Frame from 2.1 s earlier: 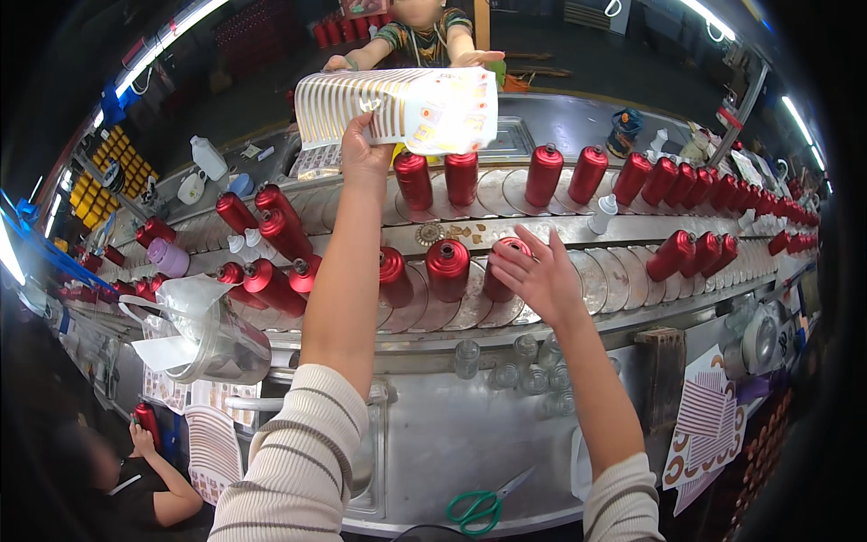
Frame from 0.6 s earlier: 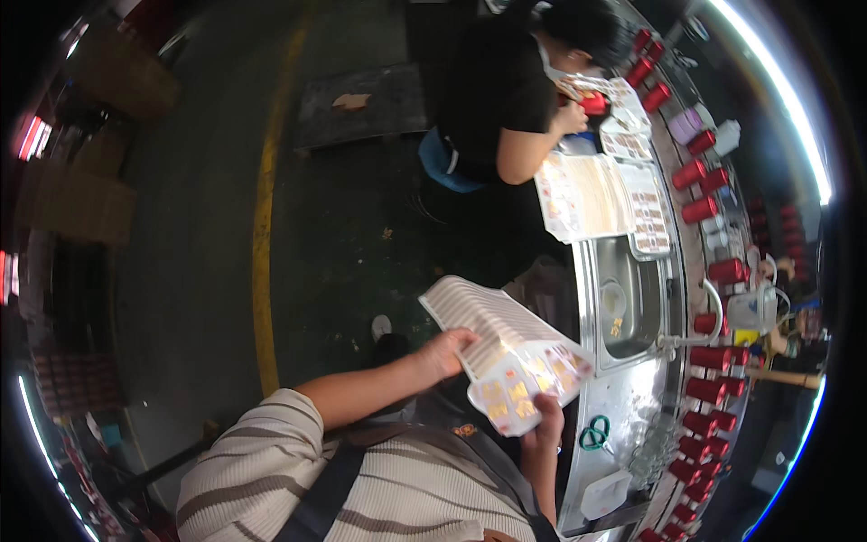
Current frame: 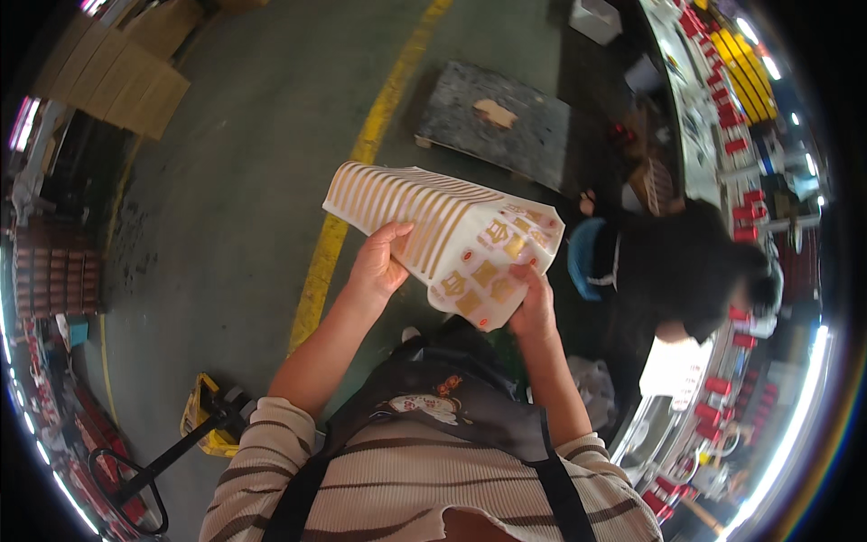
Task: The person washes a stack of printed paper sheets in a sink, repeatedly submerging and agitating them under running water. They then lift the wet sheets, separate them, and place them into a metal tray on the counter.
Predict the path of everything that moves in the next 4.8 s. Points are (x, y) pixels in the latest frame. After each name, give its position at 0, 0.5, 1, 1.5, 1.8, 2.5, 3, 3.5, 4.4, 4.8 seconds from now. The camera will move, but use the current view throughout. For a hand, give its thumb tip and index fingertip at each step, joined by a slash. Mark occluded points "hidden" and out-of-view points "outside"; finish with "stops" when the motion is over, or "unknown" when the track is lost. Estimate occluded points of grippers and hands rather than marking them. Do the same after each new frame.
stack of gold-striped printed decal sheets: (451, 234) (347, 56) outside outside outside outside outside outside outside outside
left hand: (406, 225)/(410, 208) (320, 67)/(326, 66) outside outside outside outside outside outside outside outside
right hand: (518, 268)/(511, 244) (410, 62)/(403, 61) outside outside outside outside outside outside outside outside

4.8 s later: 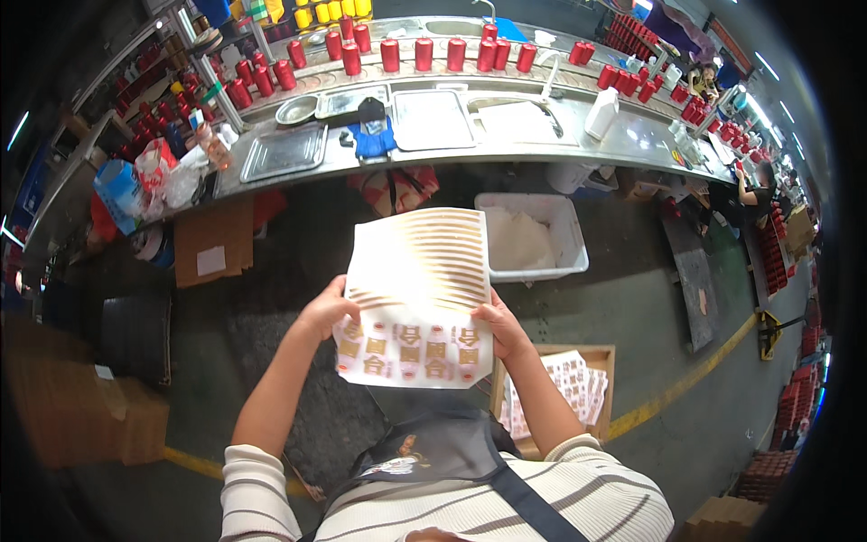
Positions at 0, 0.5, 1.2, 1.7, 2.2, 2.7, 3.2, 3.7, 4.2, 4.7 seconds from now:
stack of gold-striped printed decal sheets: (417, 298) (403, 161) (408, 127) (407, 132) (408, 133) (408, 131) (410, 123) (410, 123) (406, 127) (404, 128)
left hand: (354, 317)/(362, 281) (364, 175)/(374, 158) (376, 142)/(379, 136) (381, 151)/(375, 144) (379, 154)/(374, 144) (384, 155)/(372, 142) (389, 141)/(393, 127) (387, 156)/(389, 156) (367, 156)/(366, 150) (373, 158)/(370, 156)
right hand: (473, 312)/(468, 278) (458, 178)/(453, 162) (449, 142)/(449, 133) (440, 143)/(439, 140) (436, 154)/(445, 137) (436, 153)/(444, 133) (467, 153)/(471, 147) (511, 164)/(513, 158) (448, 175)/(455, 169) (448, 164)/(455, 163)

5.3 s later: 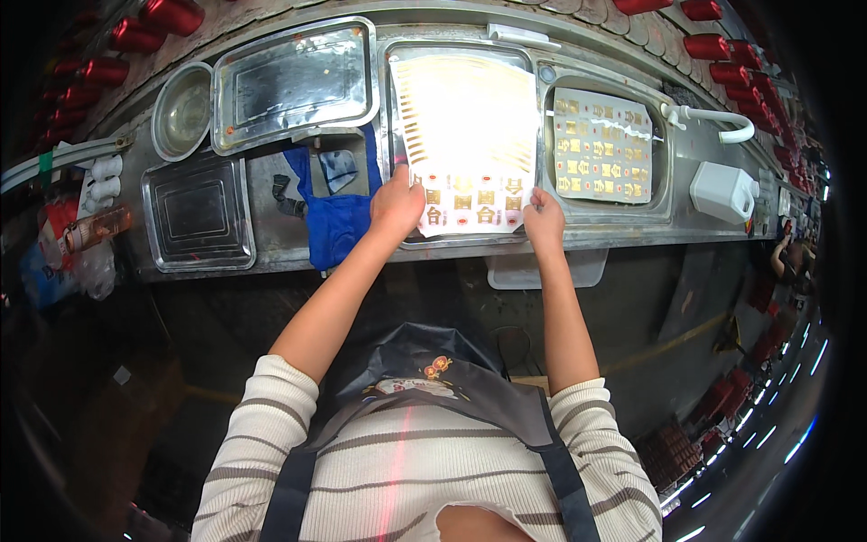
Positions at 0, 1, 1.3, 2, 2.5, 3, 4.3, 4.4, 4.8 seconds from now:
left hand: (416, 185)/(405, 170) (402, 194)/(406, 171) (401, 195)/(403, 171) (410, 200)/(403, 174) (399, 202)/(396, 175) (400, 194)/(394, 172) (408, 199)/(389, 180) (409, 200)/(389, 177) (425, 204)/(411, 162)
right hand: (529, 206)/(536, 189) (529, 209)/(531, 201) (527, 213)/(532, 199) (523, 210)/(533, 197) (517, 217)/(525, 201) (516, 212)/(525, 197) (513, 208)/(529, 191) (516, 211)/(530, 194) (566, 191)/(566, 182)

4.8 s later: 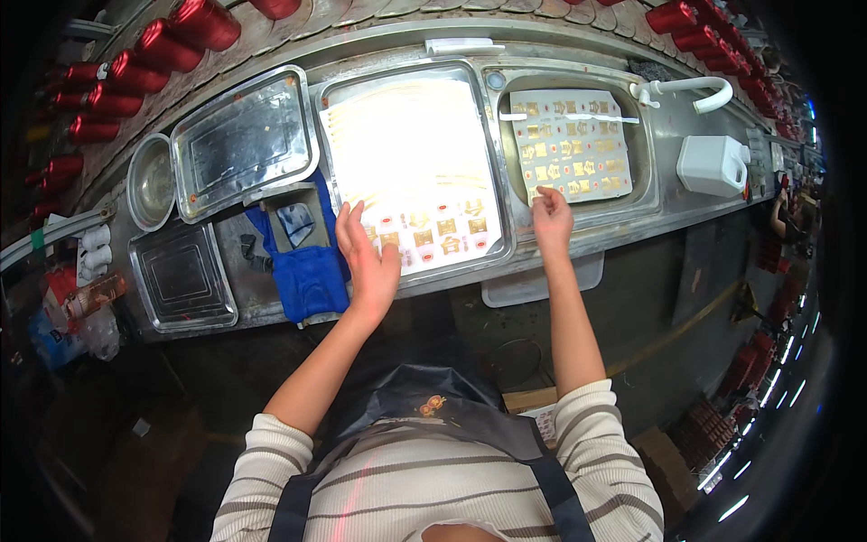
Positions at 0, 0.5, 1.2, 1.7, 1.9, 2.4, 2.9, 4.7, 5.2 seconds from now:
left hand: (383, 246)/(361, 206) (458, 238)/(459, 229) (476, 235)/(478, 227) (476, 231)/(476, 226) (479, 229)/(477, 225) (481, 232)/(478, 229) (476, 226)/(471, 232) (395, 189)/(393, 195) (414, 204)/(424, 189)
right hand: (538, 201)/(538, 191) (529, 165)/(524, 168) (502, 255)/(495, 231) (495, 252)/(494, 229) (501, 250)/(496, 229) (491, 244)/(486, 228) (488, 237)/(491, 225) (517, 156)/(507, 168) (490, 238)/(493, 221)

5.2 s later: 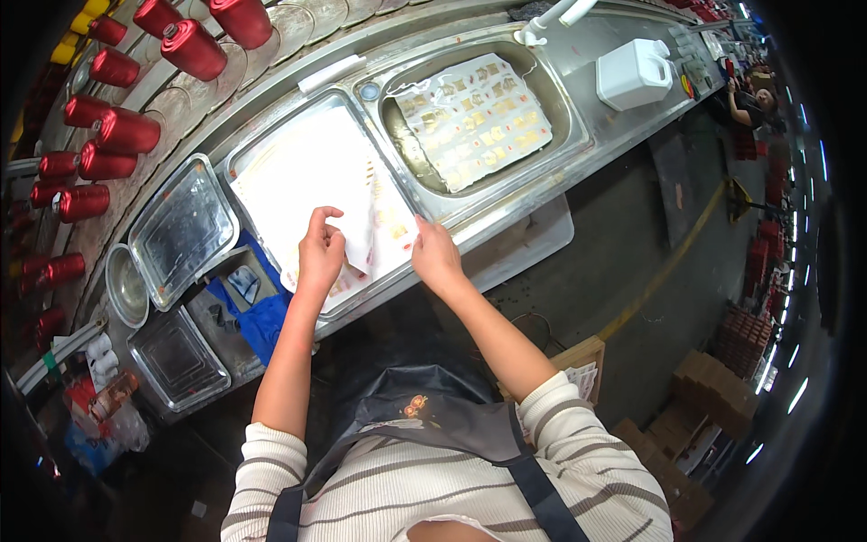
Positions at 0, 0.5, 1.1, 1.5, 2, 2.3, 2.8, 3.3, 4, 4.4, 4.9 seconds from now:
left hand: (334, 234)/(338, 218) (381, 237)/(386, 232) (393, 248)/(382, 238) (390, 248)/(380, 242) (362, 244)/(354, 242) (362, 245)/(355, 247) (353, 244)/(347, 247) (345, 243)/(337, 245) (348, 246)/(346, 228) (358, 249)/(368, 236) (368, 241)/(368, 233)
right hand: (420, 238)/(420, 220) (411, 240)/(412, 227) (400, 233)/(404, 222) (389, 237)/(392, 225) (412, 207)/(412, 200) (429, 184)/(427, 176) (433, 166)/(433, 160) (390, 187)/(380, 190) (413, 194)/(409, 192) (409, 240)/(408, 227) (405, 236)/(406, 224)

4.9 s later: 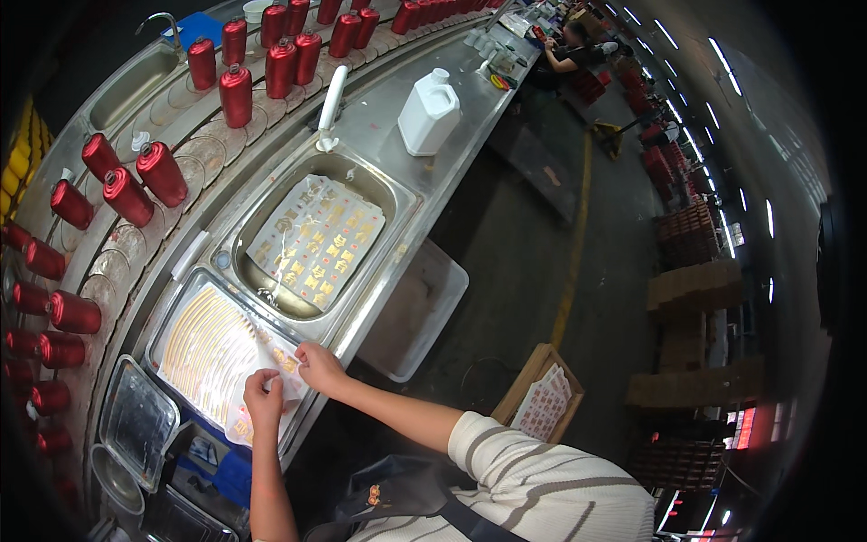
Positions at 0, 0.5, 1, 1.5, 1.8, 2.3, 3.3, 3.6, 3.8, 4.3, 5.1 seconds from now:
left hand: (276, 381)/(274, 375) (288, 384)/(278, 381) (277, 384)/(271, 383) (268, 391)/(262, 387) (268, 391)/(264, 388) (260, 395)/(257, 395) stops
right hand: (303, 364)/(300, 355) (289, 365)/(284, 352) (277, 371)/(276, 357) (293, 311)/(290, 305) (298, 299)/(294, 289) (267, 304)/(269, 319) (269, 304)/(271, 312) (275, 318)/(273, 315) (293, 296)/(292, 287) (253, 346)/(258, 353) (308, 360)/(298, 346)

